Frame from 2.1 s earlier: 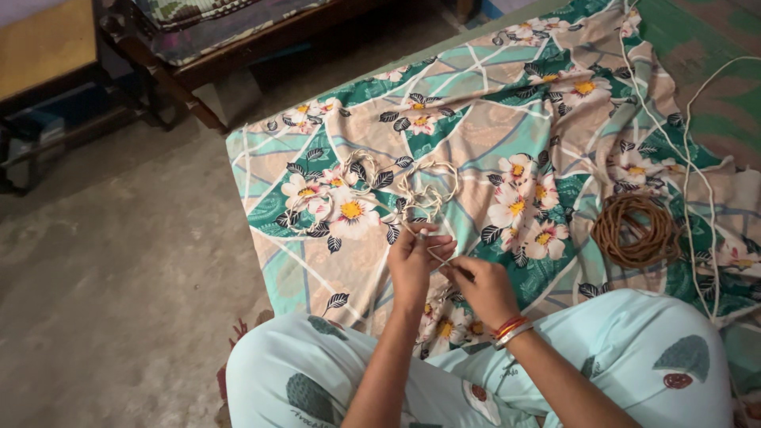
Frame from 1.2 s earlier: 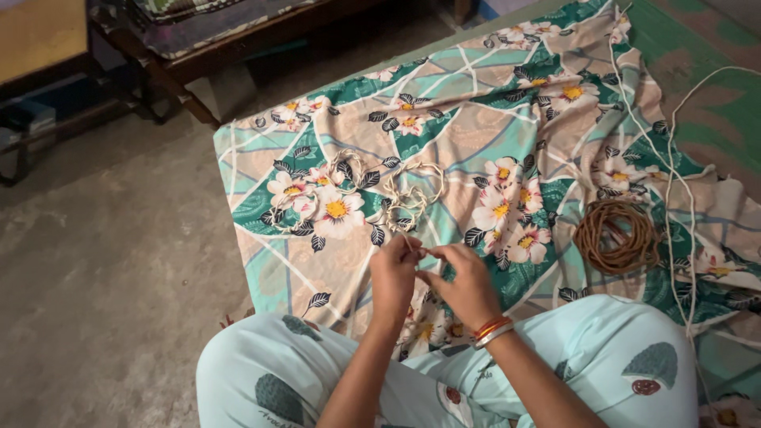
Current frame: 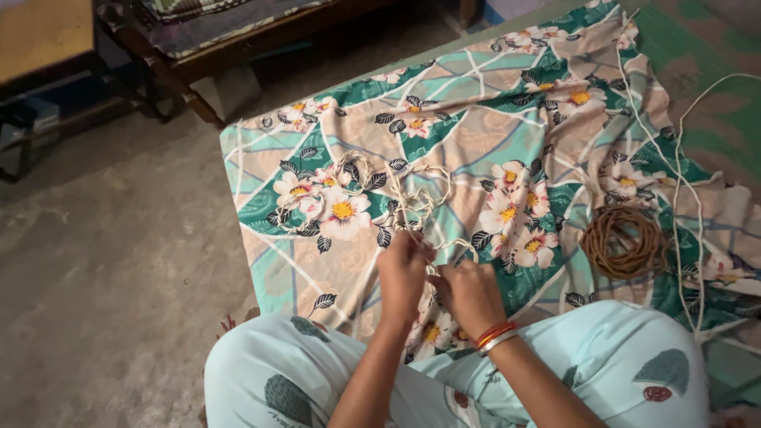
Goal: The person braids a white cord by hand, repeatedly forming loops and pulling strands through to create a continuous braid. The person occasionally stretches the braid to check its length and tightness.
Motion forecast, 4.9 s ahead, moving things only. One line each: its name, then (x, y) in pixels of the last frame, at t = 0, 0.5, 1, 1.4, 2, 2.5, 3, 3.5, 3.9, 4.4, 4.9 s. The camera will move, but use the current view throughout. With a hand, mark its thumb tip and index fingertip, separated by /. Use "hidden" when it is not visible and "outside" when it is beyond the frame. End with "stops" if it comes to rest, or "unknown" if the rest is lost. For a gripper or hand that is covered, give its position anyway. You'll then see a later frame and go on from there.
left hand: (419, 249)/(423, 241) (411, 235)/(416, 233) (417, 235)/(421, 230) (430, 226)/(432, 223) (427, 227)/(432, 223) (414, 217)/(418, 207) (422, 217)/(420, 205) (421, 216)/(417, 211) (411, 213)/(411, 204) (404, 210)/(404, 202) (398, 213)/(402, 197)
right hand: (430, 275)/(443, 277) (435, 270)/(443, 262) (459, 270)/(446, 254) (459, 258)/(453, 243) (437, 259)/(438, 256) (434, 260)/(436, 257) (458, 252)/(452, 243) (459, 261)/(441, 245) (454, 260)/(441, 246) (449, 259)/(440, 254) (454, 260)/(445, 254)

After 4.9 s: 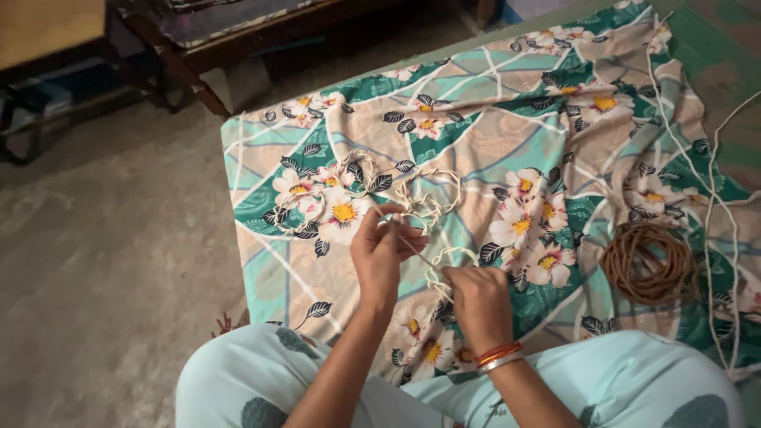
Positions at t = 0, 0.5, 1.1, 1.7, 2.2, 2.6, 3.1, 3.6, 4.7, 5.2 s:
short white cord: (436, 269) (434, 267) (430, 268) (440, 265) (443, 296) (436, 305) (442, 300) (439, 302) (442, 286) (444, 292)
left hand: (396, 226)/(401, 210) (380, 205)/(393, 197) (358, 197)/(389, 196) (393, 214)/(405, 202) (382, 203)/(390, 185) (376, 206)/(380, 197) (400, 216)/(406, 202) (400, 221)/(413, 214) (423, 247)/(429, 257) (438, 255)/(438, 269)
right hand: (456, 279)/(446, 272) (456, 280)/(446, 273) (460, 283)/(446, 265) (452, 279)/(445, 264) (451, 293)/(432, 292) (443, 300)/(426, 299) (448, 294)/(430, 294) (444, 297)/(425, 296) (463, 274)/(450, 267) (461, 275)/(449, 270)

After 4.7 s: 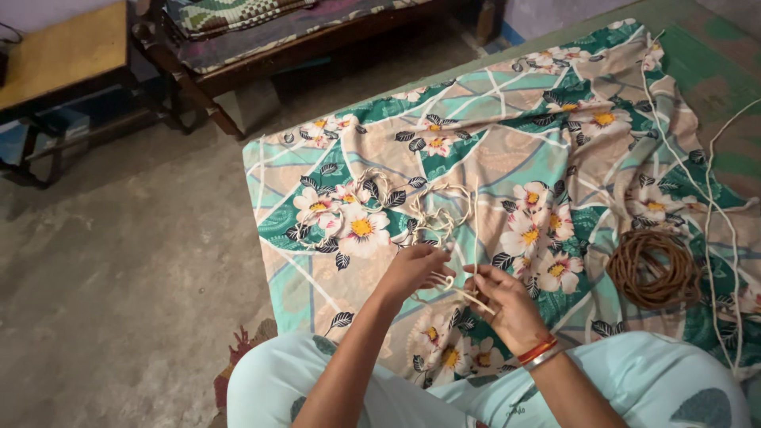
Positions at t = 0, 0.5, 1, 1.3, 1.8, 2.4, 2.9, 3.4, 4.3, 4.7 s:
short white cord: (461, 289) (463, 295) (464, 293) (464, 294) (471, 294) (470, 305) (467, 308) (465, 296) (461, 289) (459, 285)
left hand: (443, 252)/(448, 261) (457, 260)/(456, 273) (455, 259)/(450, 273) (455, 263)/(453, 274) (456, 254)/(453, 266) (450, 265)/(439, 277) (451, 267)/(437, 279) (439, 260)/(430, 280) (430, 240)/(427, 268) (422, 234)/(421, 266)
right hand: (481, 277)/(468, 271) (479, 278)/(467, 273) (480, 278)/(467, 273) (479, 279)/(467, 274) (489, 271)/(480, 276) (507, 264)/(502, 265) (517, 263)/(512, 258) (531, 255)/(525, 250) (577, 245)/(566, 245) (591, 246)/(576, 241)

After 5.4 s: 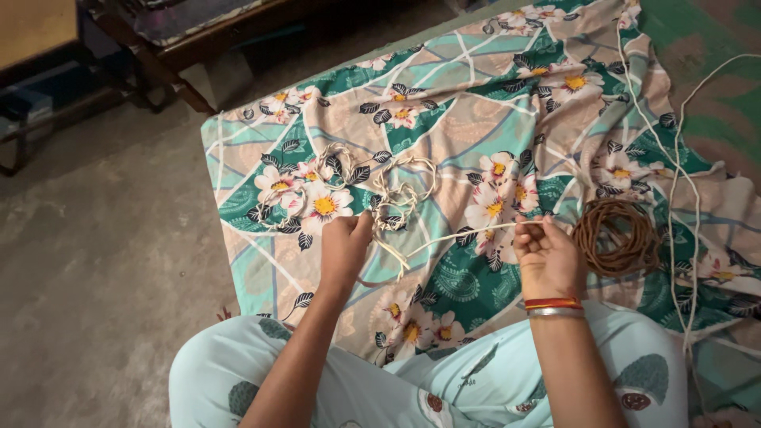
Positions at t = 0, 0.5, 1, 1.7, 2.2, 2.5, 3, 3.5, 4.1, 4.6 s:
short white cord: (404, 258) (409, 268) (423, 235) (410, 243) (410, 249) (411, 249) (411, 249) (413, 247) (412, 250) (410, 255)
left hand: (367, 212)/(368, 237) (386, 222)/(383, 241) (344, 202)/(355, 216) (361, 224)/(354, 230) (350, 203)/(394, 219) (383, 228)/(393, 221) (379, 228)/(388, 220) (384, 227)/(393, 218) (387, 232)/(391, 221) (391, 243)/(395, 227)
right hand: (549, 219)/(541, 221) (443, 271)/(435, 242) (456, 247)/(448, 253) (452, 264)/(439, 252) (452, 260)/(435, 258) (442, 260)/(438, 252) (436, 269)/(442, 238) (453, 249)/(448, 239) (452, 253)/(447, 245) (437, 261)/(436, 251)

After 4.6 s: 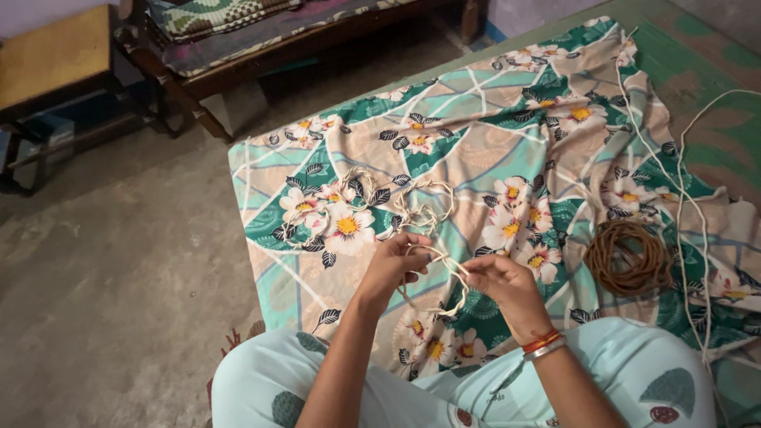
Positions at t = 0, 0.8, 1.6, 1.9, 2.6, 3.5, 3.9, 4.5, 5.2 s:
short white cord: (444, 271) (442, 282) (448, 293) (452, 263) (451, 259) (450, 257) (439, 267) (466, 264) (448, 273)
left hand: (425, 259)/(428, 245) (434, 268)/(438, 244) (444, 262)/(432, 252) (442, 239)/(436, 243) (431, 257)/(439, 255) (444, 233)/(445, 228) (430, 226)/(434, 225) (454, 247)/(456, 256) (434, 257)/(417, 245)
right hand: (471, 277)/(468, 267) (459, 292)/(455, 270) (460, 285)/(459, 279) (469, 248)/(468, 243) (450, 257)/(444, 245) (445, 278)/(438, 261) (443, 286)/(433, 283) (464, 241)/(466, 244) (455, 248)/(476, 223)

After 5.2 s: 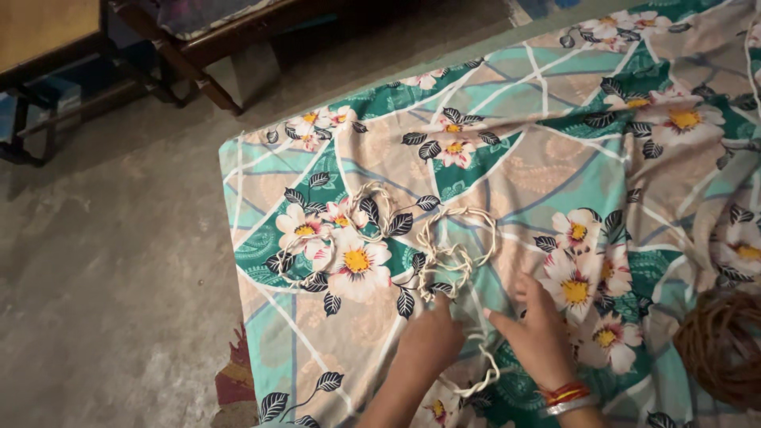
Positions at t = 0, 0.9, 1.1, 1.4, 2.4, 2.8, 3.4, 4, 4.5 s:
short white cord: (478, 345) (479, 379) (477, 404) outside (343, 289) (453, 267) (448, 279) (466, 301) (467, 308)
left hand: (459, 321)/(438, 298) (457, 329)/(450, 324) (427, 351)/(436, 347) (388, 388)/(408, 385) (266, 223)/(276, 217) (318, 212)/(340, 206) (368, 262)/(367, 272) (405, 296)/(420, 287) (420, 338)/(423, 294)
right hand: (490, 313)/(520, 278) (489, 373)/(475, 346) (533, 393)/(529, 373) outside outside (595, 281)/(577, 284) (545, 278)/(529, 282) (527, 305)/(513, 310) (538, 303)/(523, 303)

